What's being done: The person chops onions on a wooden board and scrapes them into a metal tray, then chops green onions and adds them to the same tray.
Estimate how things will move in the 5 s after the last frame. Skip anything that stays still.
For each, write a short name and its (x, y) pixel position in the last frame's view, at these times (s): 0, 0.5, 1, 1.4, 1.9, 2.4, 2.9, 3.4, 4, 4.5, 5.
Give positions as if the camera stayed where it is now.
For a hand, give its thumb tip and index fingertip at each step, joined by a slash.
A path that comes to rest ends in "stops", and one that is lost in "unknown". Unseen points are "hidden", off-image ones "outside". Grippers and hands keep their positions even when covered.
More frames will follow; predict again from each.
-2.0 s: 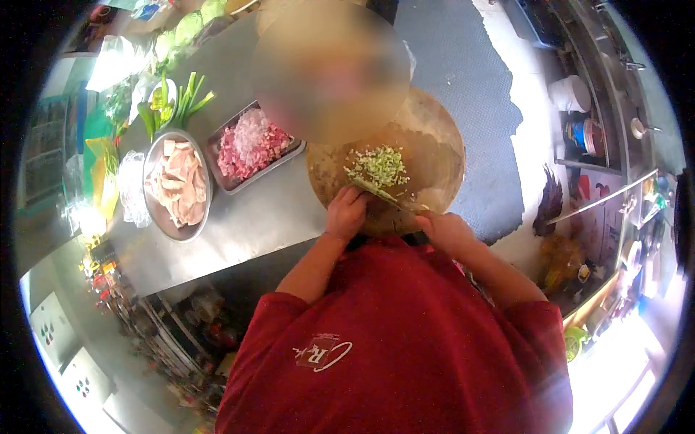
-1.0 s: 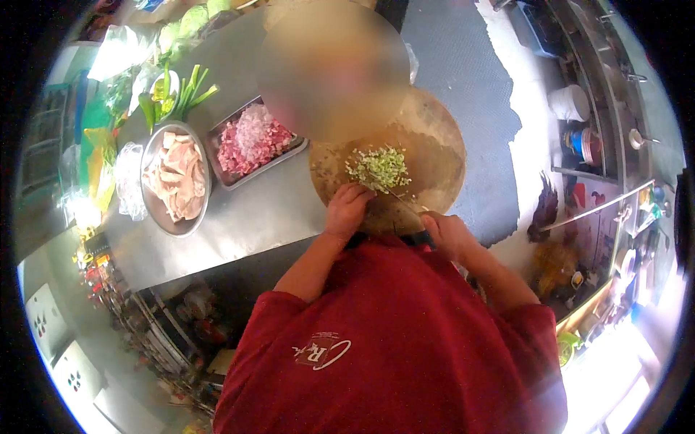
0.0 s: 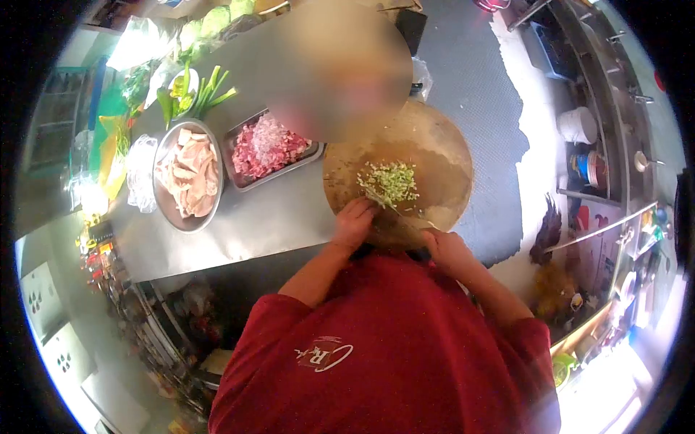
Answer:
steel cleaver: (402, 220) (388, 214) (391, 218) (396, 218) (390, 219) (405, 216) (382, 213) (395, 220) (389, 221) (395, 221) (400, 222)
right hand: (423, 232)/(422, 232) (417, 228)/(421, 230) (415, 231)/(418, 233) (424, 233)/(429, 237) (410, 228)/(414, 230) (426, 230)/(426, 233) (407, 225)/(412, 227) (419, 231)/(421, 233) (421, 232)/(424, 236) (419, 234)/(422, 239) (430, 237)/(432, 241)

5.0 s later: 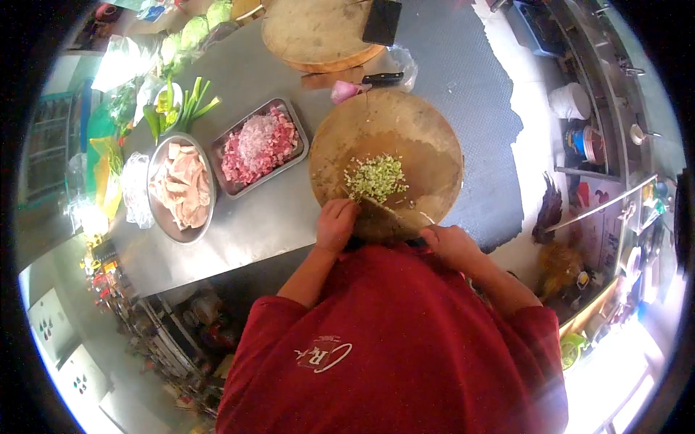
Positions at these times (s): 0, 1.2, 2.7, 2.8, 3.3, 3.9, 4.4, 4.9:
steel cleaver: (393, 216) (372, 214) (387, 225) (394, 225) (397, 218) (398, 215) (384, 213) (391, 214)
right hand: (423, 229)/(427, 232) (399, 224)/(407, 221) (419, 230)/(426, 231) (427, 233)/(432, 235) (422, 228)/(426, 229) (424, 224)/(426, 225) (412, 223)/(419, 226) (422, 231)/(429, 225)

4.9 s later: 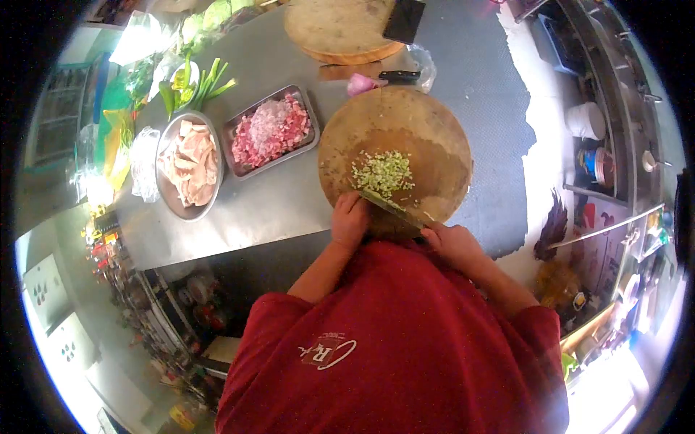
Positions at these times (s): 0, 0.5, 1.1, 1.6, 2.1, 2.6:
steel cleaver: (393, 210) (415, 204) (429, 206) (395, 181) (404, 196) (434, 209)
chopped green onions: (382, 174) (387, 167) (392, 167) (372, 185) stops
left hand: (360, 206)/(361, 195) (390, 217)/(407, 186) (383, 207)/(377, 166) (376, 201)/(355, 159) (374, 193)/(370, 147) (376, 195)/(373, 151)
right hand: (422, 231)/(430, 226) (422, 230)/(435, 203) (457, 236)/(466, 213) (414, 219)/(423, 201) (393, 233)/(408, 223) (434, 239)/(424, 244)

